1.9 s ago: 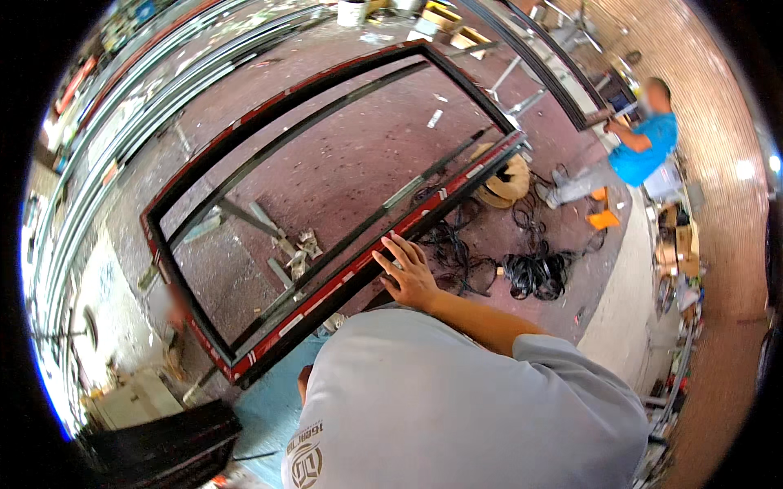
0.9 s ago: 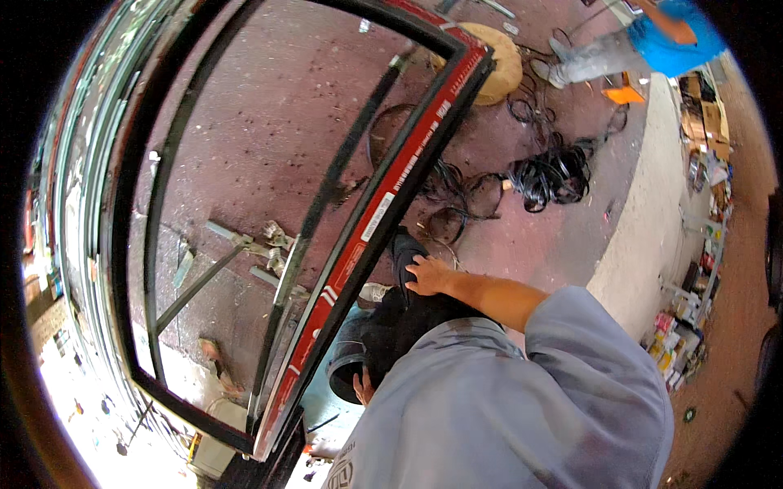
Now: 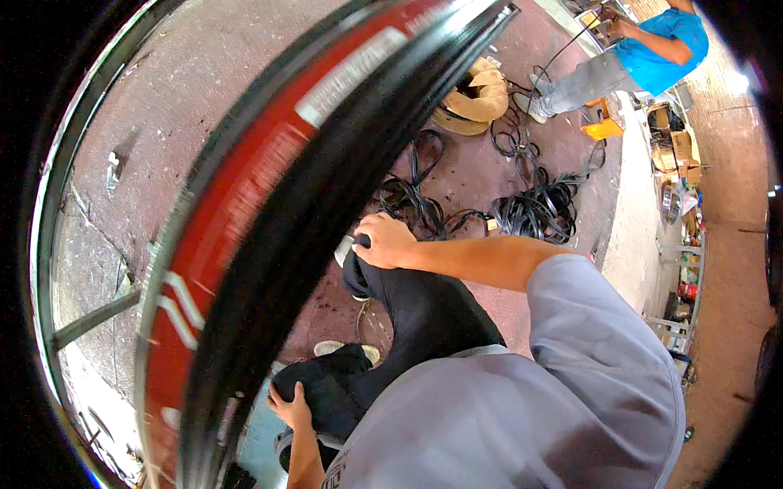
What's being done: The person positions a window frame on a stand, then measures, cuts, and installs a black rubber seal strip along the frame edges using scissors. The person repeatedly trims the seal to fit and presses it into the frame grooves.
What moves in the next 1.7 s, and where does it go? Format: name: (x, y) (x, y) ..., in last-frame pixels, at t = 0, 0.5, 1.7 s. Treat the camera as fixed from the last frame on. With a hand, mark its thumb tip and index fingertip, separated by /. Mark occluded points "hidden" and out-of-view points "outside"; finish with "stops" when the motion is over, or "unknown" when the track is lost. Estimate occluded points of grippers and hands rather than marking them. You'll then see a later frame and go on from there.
black rubber seal strip: (414, 196) (414, 196) (450, 232)
left hand: (298, 384)/(269, 385) (293, 418)/(270, 422) (297, 397)/(271, 403)
right hand: (356, 247)/(359, 231) (409, 268)/(406, 261) (425, 279)/(425, 273)

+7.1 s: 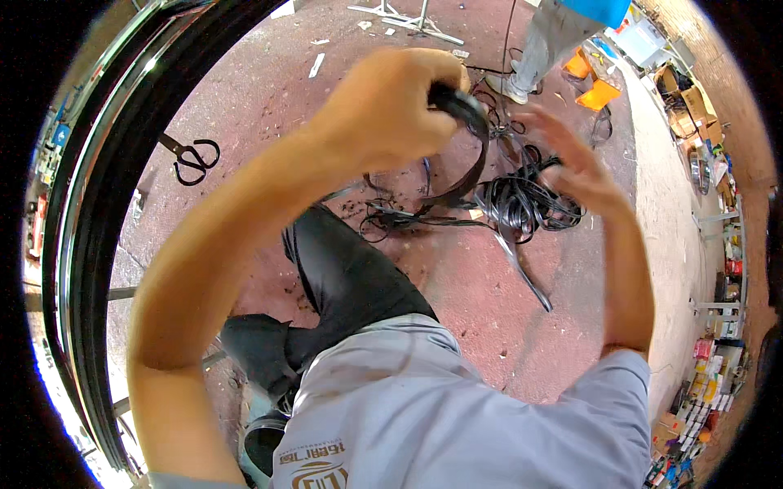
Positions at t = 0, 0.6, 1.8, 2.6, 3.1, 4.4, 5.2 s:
black rubber seal strip: (471, 134) (476, 58) (262, 315) (211, 299) (219, 290) (203, 327) (203, 350)
black-handled scissors: (186, 155) (186, 155) (186, 155) (186, 155) (186, 155) (222, 164) (235, 342)
left hand: (443, 104)/(443, 87) (329, 141)/(318, 141) (249, 337)/(254, 317) (176, 417)/(174, 402) (132, 364)/(141, 346) (204, 340)/(217, 334) (202, 354)/(213, 347)
right hand: (562, 176)/(556, 122) (720, 82)/(710, 73) (282, 300)/(278, 291) (325, 76)/(323, 68) (280, 183)/(274, 180) (203, 173)/(219, 170) (251, 358)/(294, 339)

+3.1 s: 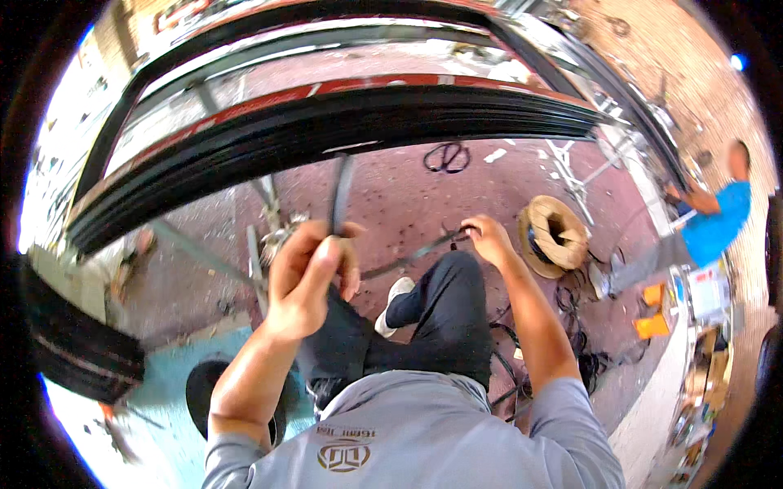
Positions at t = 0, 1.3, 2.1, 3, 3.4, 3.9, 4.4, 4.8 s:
black rubber seal strip: (398, 262) (368, 276) (366, 295) (352, 309) (353, 308) (358, 310) (362, 307) (362, 314)
black-handled scissors: (447, 156) (442, 175) (427, 319) (421, 338) (423, 339) (424, 342) (430, 329) (426, 340)
left hand: (326, 239)/(353, 239) (363, 286)/(372, 292) (372, 300)/(376, 301) (368, 314)/(368, 319) (370, 313)/(370, 318) (373, 316)/(373, 321) (373, 314)/(374, 318) (373, 323)/(372, 325)
right hand: (467, 231)/(463, 224) (425, 164)/(433, 175) (437, 341)/(443, 348) (423, 367)/(443, 362) (424, 369)/(445, 363) (420, 372)/(445, 367) (440, 348)/(447, 359) (437, 368)/(451, 367)

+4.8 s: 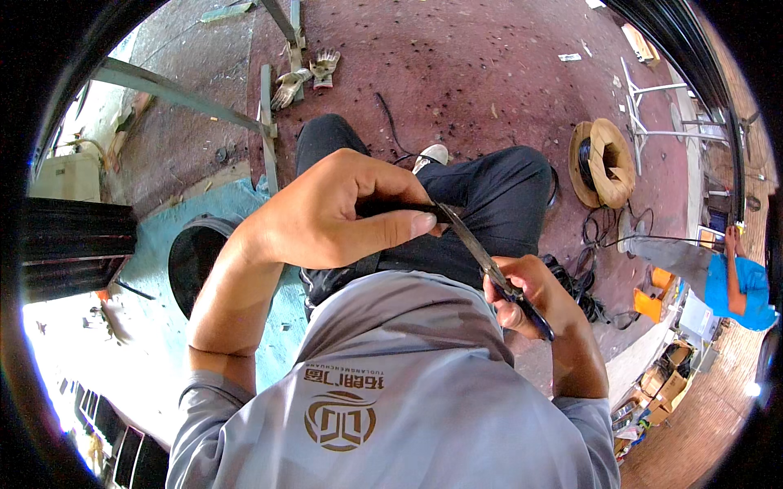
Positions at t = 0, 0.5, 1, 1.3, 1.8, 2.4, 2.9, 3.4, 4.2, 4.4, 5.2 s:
black-handled scissors: (492, 271) (489, 275) (484, 278) (482, 279) (479, 283) (482, 280) (485, 280) (484, 283) (490, 290) (486, 290) (482, 289)
left hand: (424, 228)/(417, 225) (421, 231)/(417, 233) (419, 234)/(419, 237) (419, 232)/(416, 238) (423, 238)/(419, 240) (425, 233)/(421, 235) (427, 235)/(423, 236) (416, 243)/(411, 241) (411, 250)/(407, 244) (415, 248)/(406, 244) (424, 251)/(405, 247)
right hand: (497, 322)/(498, 304) (489, 323)/(497, 307) (480, 323)/(495, 311) (468, 319)/(491, 311) (467, 320)/(484, 312) (474, 323)/(486, 308) (470, 317)/(488, 300) (480, 322)/(491, 310) (478, 325)/(494, 314) (472, 323)/(490, 312) (466, 318)/(484, 312)

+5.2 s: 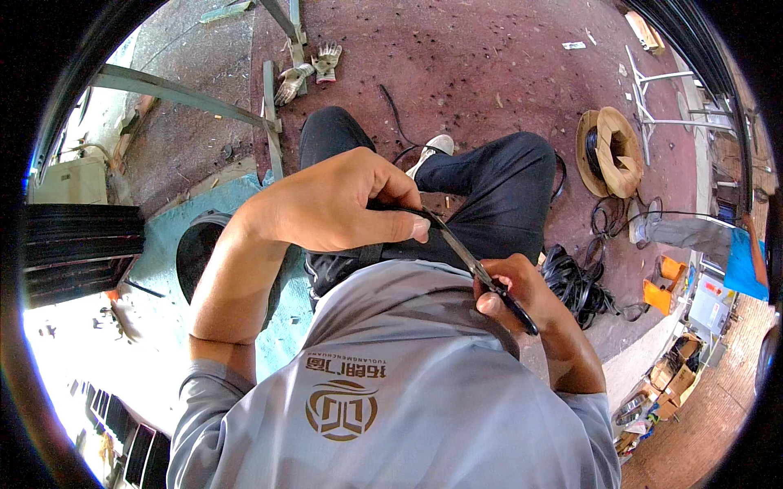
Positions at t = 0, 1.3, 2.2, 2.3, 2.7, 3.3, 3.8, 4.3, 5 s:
black window frame with red protective film: (679, 37) (679, 37) (679, 37) (679, 37) (679, 37) (679, 37) outside outside hidden
black rubber seal strip: (401, 208) (425, 164) (432, 135) (437, 144) (390, 165) (319, 136) (333, 77) (245, 122) (532, 92)
black-handled scissors: (483, 275) (503, 104) (518, 56) (520, 51) (525, 32) (527, 12) stops
left hand: (422, 237)/(404, 233) (428, 175)/(443, 168) (444, 147)/(453, 138) (445, 151)/(458, 142) (402, 173)/(412, 166) (316, 143)/(317, 172) unknown
right hand: (469, 306)/(488, 300) (479, 118)/(495, 126) (457, 19)/(466, 7) (462, 18)/(473, 7) (517, 30)/(525, 31) (510, 49)/(519, 36) unknown

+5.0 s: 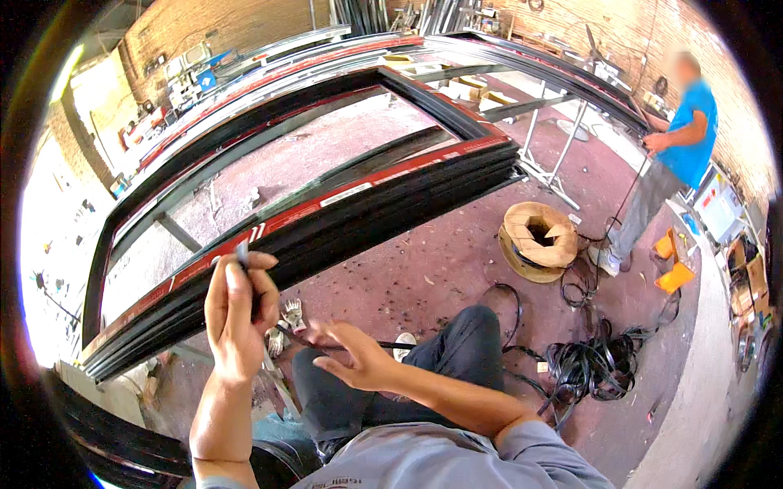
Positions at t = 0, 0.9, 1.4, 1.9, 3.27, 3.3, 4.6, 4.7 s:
black window frame with red protective film: (306, 226) (306, 226) (306, 226) (289, 222) (190, 299) (192, 294) (316, 209) (315, 208)
black rubber seal strip: (294, 336) (380, 292) (381, 292) (375, 302) (328, 355) (330, 353) (377, 305) (379, 302)
left hand: (229, 264)/(262, 259) (465, 146)/(454, 140) (476, 147)/(463, 137) (483, 143)/(456, 131) (497, 197)/(454, 198) (494, 199)/(451, 199) (446, 209)/(417, 204) (446, 208)/(416, 203)
right hand: (320, 361)/(315, 327) (378, 364)/(378, 361) (385, 361)/(386, 356) (388, 357)/(387, 354) (360, 373)/(361, 373) (358, 375)/(360, 374) (366, 331)/(359, 333) (365, 331)/(358, 333)

